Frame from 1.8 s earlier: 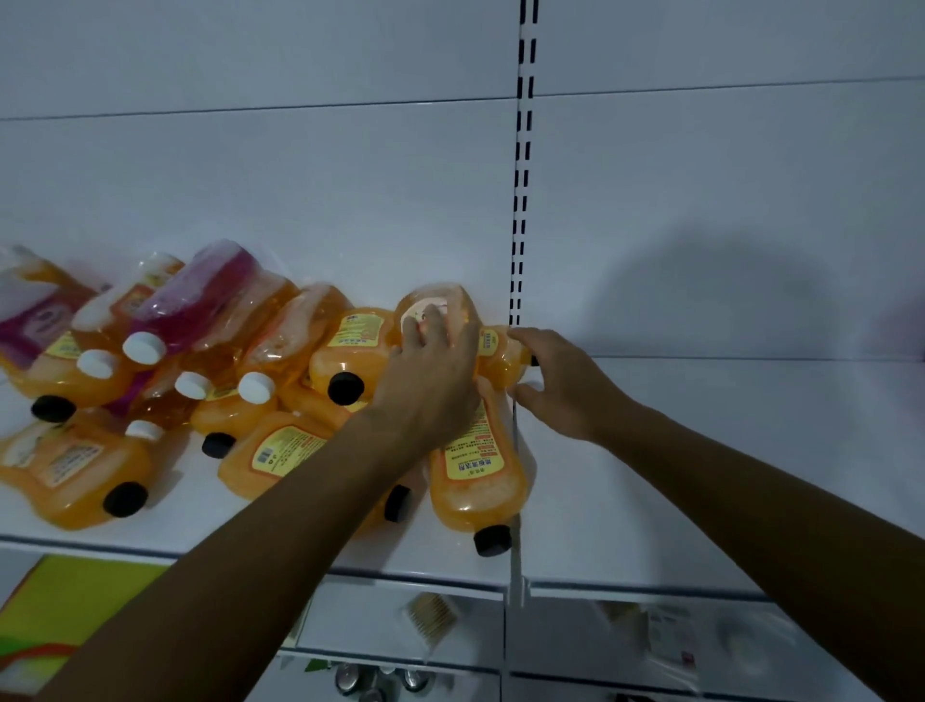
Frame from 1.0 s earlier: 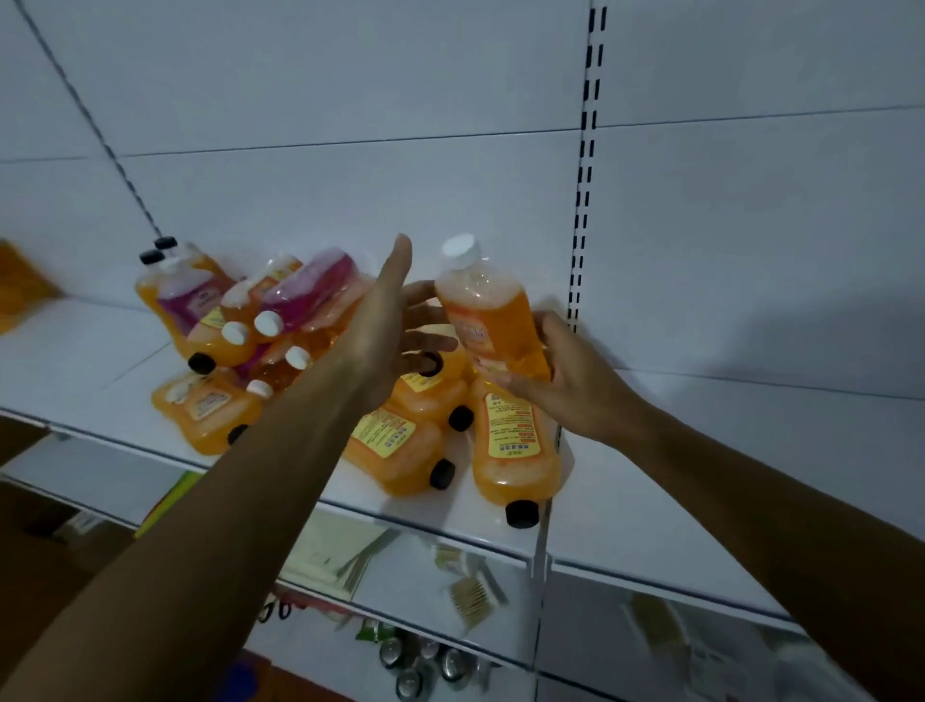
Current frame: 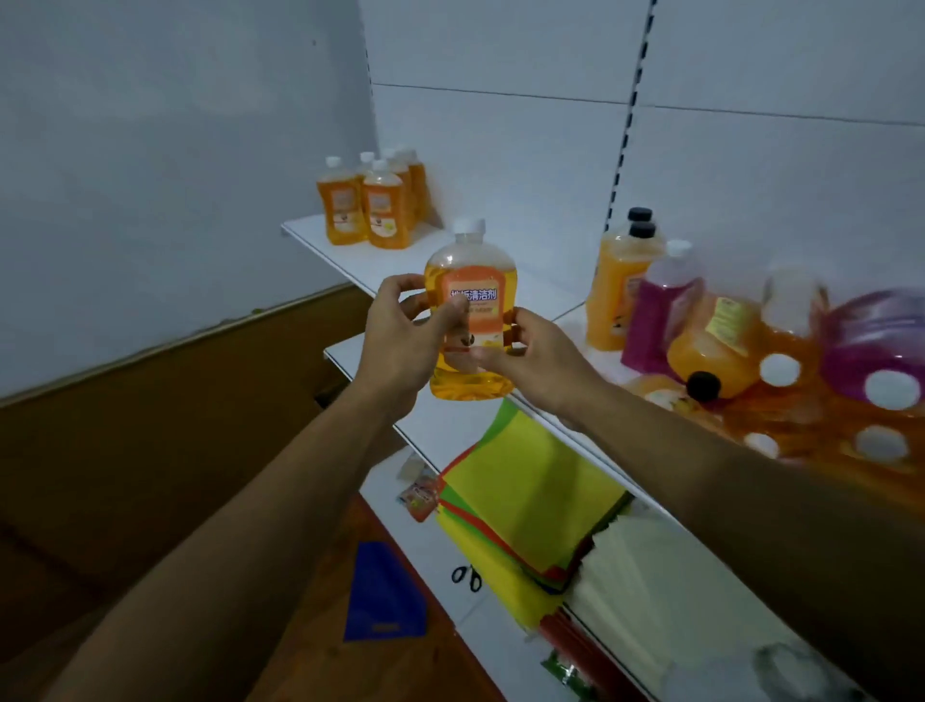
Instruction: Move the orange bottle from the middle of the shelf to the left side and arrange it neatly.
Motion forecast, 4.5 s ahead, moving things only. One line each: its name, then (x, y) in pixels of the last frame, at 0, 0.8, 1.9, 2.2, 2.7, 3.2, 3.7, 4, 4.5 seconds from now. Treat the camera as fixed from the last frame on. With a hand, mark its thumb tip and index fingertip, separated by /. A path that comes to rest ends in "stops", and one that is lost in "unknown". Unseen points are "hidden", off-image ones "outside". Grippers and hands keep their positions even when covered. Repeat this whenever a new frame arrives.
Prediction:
orange bottle with white cap: (470, 318) (366, 211) (390, 228) stops
orange bottle with black cap: (619, 249) (619, 249) (619, 249) (619, 249) (619, 249) (619, 249) (619, 249) (619, 249) (611, 266)
orange bottle with black cap: (619, 294) (619, 294) (619, 294) (619, 294) (619, 294) (619, 294) (610, 272) (595, 270) (595, 270)
pink bottle with white cap: (661, 311) (661, 311) (661, 311) (661, 311) (643, 305) (620, 296) (611, 290) (601, 281) (601, 281)
left hand: (459, 296)/(433, 281) (365, 209)/(352, 197) (504, 260)/(503, 243) (581, 302)/(584, 277) (619, 328)/(625, 312) (596, 297)/(589, 292) (618, 303)/(612, 292) (592, 281)/(593, 263) (608, 275)/(608, 267)
right hand: (468, 346)/(478, 321) (369, 235)/(380, 222) (512, 235)/(538, 210) (606, 237)/(634, 205) (644, 276)/(688, 255) (624, 259)/(678, 227) (616, 256)/(673, 227) (620, 216)/(666, 200) (635, 201)/(665, 192)

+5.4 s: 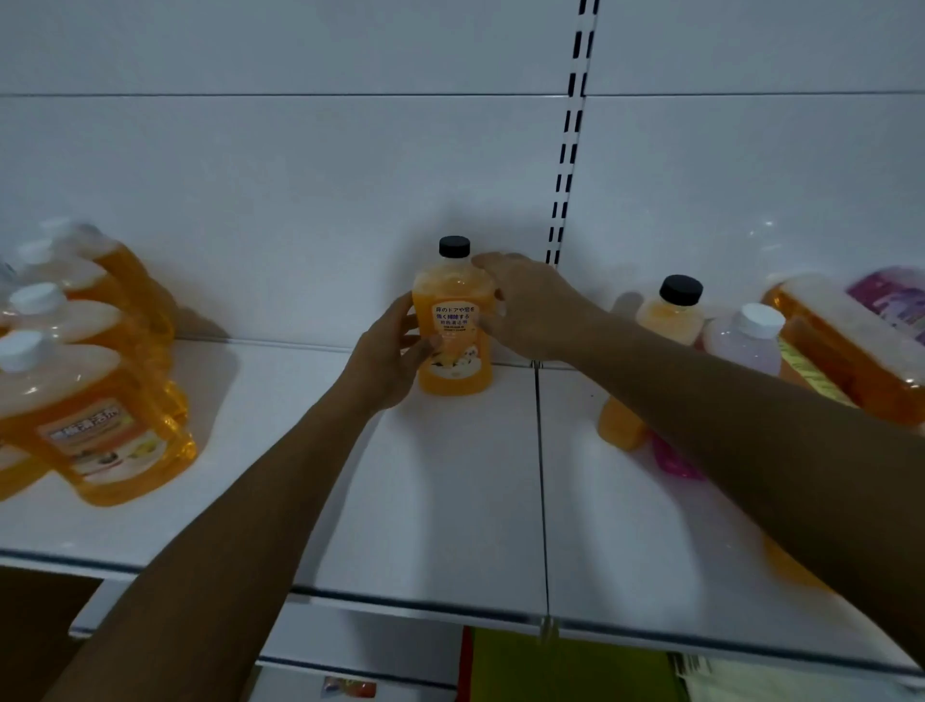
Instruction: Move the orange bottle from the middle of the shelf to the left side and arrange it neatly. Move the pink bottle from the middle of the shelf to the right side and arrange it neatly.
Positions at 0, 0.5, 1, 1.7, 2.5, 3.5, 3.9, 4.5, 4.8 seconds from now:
orange bottle with black cap: (658, 340) (658, 340) (659, 362) (593, 358) (472, 362) (524, 335) stops
left hand: (444, 335)/(432, 296) (461, 339)/(435, 324) (678, 402)/(642, 344) (586, 369)/(572, 327) (464, 381)/(453, 340) (521, 360)/(496, 374) (744, 442)/(684, 456) outside outside
right hand: (471, 312)/(472, 255) (512, 274)/(515, 223) (671, 298)/(687, 257) (606, 313)/(612, 247) (495, 344)/(495, 296) (557, 314)/(574, 281) (746, 255)/(767, 203) outside outside

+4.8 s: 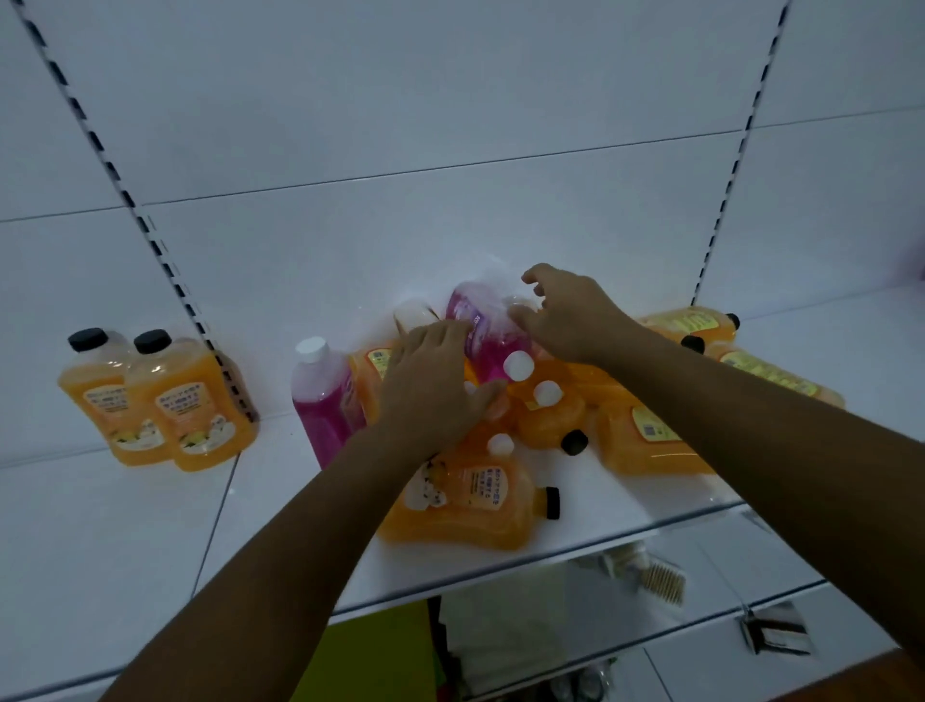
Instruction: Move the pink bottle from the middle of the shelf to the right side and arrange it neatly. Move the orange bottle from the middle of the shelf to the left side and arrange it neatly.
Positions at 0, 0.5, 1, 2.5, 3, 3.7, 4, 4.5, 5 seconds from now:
pink bottle with white cap: (488, 330) (493, 336) (506, 314) outside outside outside hidden hidden hidden
orange bottle with white cap: (419, 321) (419, 321) (419, 321) (419, 321) (419, 321) (419, 321) (419, 321) (419, 321) (439, 339)
left hand: (507, 371)/(470, 315) (507, 370)/(473, 317) (518, 350)/(487, 301) outside outside (896, 287)/(833, 260) (781, 315)/(718, 291) (535, 342)/(481, 317) (476, 346)/(417, 333)
right hand: (506, 307)/(524, 274) (451, 295)/(477, 291) (476, 283)/(498, 269) outside outside (895, 323)/(874, 291) (793, 343)/(764, 305) (611, 333)/(597, 285) (554, 348)/(542, 302)

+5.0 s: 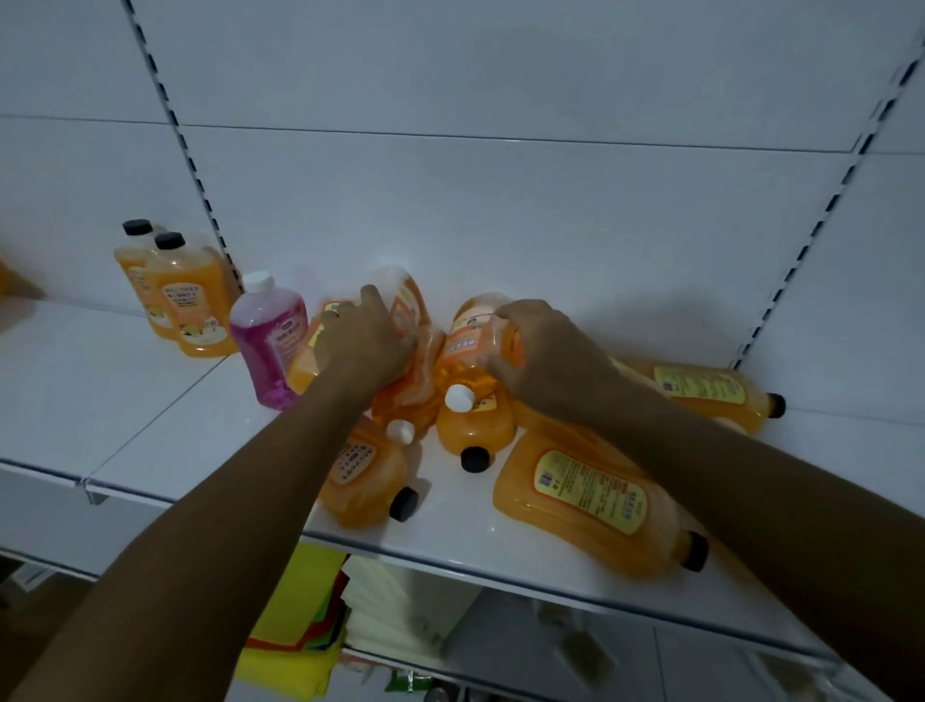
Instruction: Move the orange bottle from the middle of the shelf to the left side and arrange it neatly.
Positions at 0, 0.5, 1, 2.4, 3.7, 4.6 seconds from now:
orange bottle with white cap: (402, 311) (445, 293) (381, 369) outside outside outside
orange bottle with black cap: (315, 350) (315, 350) (315, 350) (315, 350) (315, 350) (335, 352)
left hand: (423, 329)/(373, 298) (448, 307)/(399, 235) (418, 327)/(339, 270) outside outside (261, 329)/(261, 303)
right hand: (477, 354)/(497, 303) (513, 345)/(535, 271) (394, 454)/(400, 343) outside outside/(47, 321) (292, 381)/(346, 336)

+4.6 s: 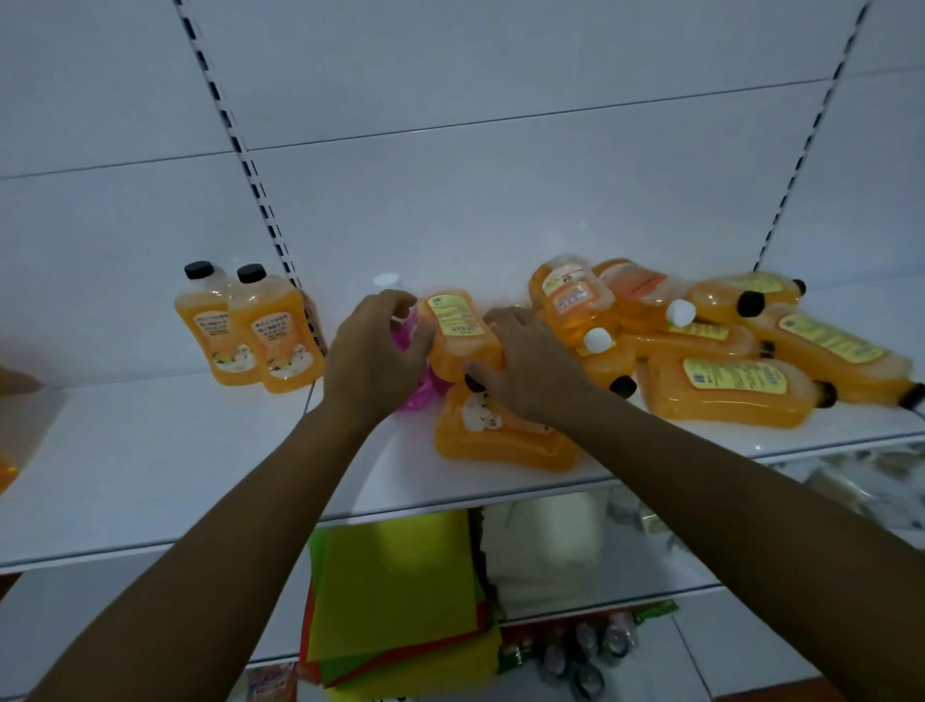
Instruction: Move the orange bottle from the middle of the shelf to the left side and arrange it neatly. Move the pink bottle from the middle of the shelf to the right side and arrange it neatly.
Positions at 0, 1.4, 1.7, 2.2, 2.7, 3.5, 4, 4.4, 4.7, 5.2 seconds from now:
pink bottle with white cap: (400, 330) (400, 330) (400, 330) (400, 330) (400, 330) (400, 330) (400, 330) (400, 330) (397, 338) (382, 347)
orange bottle with black cap: (460, 336) (724, 250) (779, 230) (549, 310) (272, 377) (241, 355) stops
left hand: (429, 319)/(412, 298) (703, 296)/(678, 259) (758, 279)/(736, 246) (553, 327)/(531, 314) (268, 404)/(264, 382) (239, 373)/(233, 361) (235, 416)/(197, 399) (367, 413)/(341, 374) (422, 383)/(394, 345) (407, 391)/(381, 359)
right hand: (463, 361)/(486, 312) (818, 152)/(766, 204) (800, 219)/(814, 185) (554, 280)/(562, 238) (246, 361)/(267, 296) (224, 347)/(243, 299) (231, 369)/(263, 302) (335, 342)/(349, 327) (401, 318)/(435, 280) (352, 350)/(391, 300)

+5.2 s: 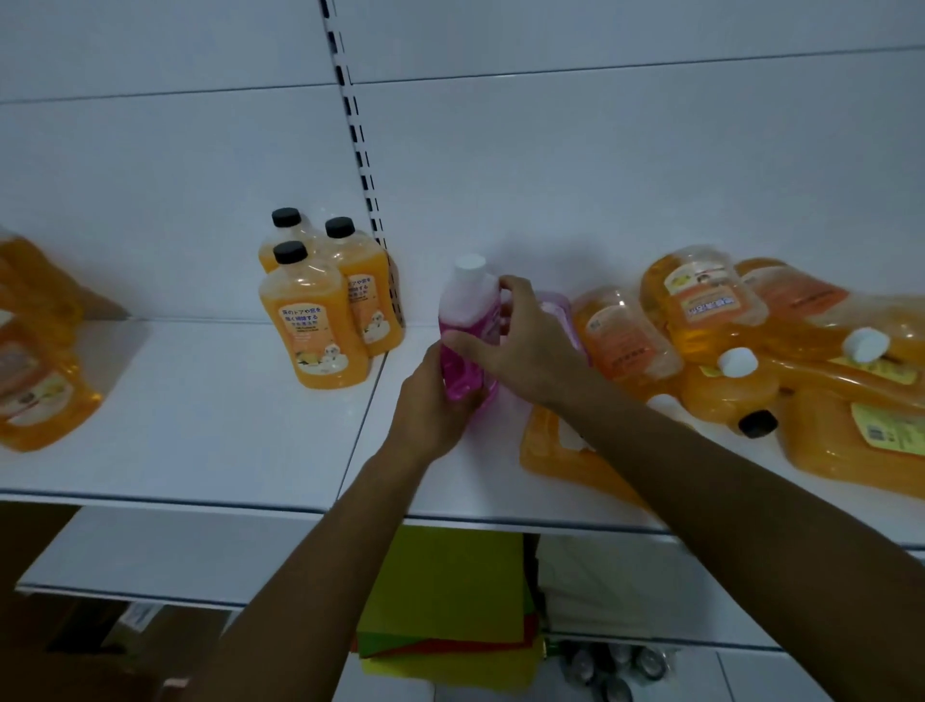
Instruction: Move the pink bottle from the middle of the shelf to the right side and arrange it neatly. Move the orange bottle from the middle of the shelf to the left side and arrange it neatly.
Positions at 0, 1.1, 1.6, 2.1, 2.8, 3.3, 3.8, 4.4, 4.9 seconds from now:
pink bottle with white cap: (470, 330) outside outside outside outside stops
left hand: (491, 385)/(465, 342) outside outside outside outside outside outside outside outside
right hand: (443, 334)/(489, 279) outside outside outside outside outside outside outside outside

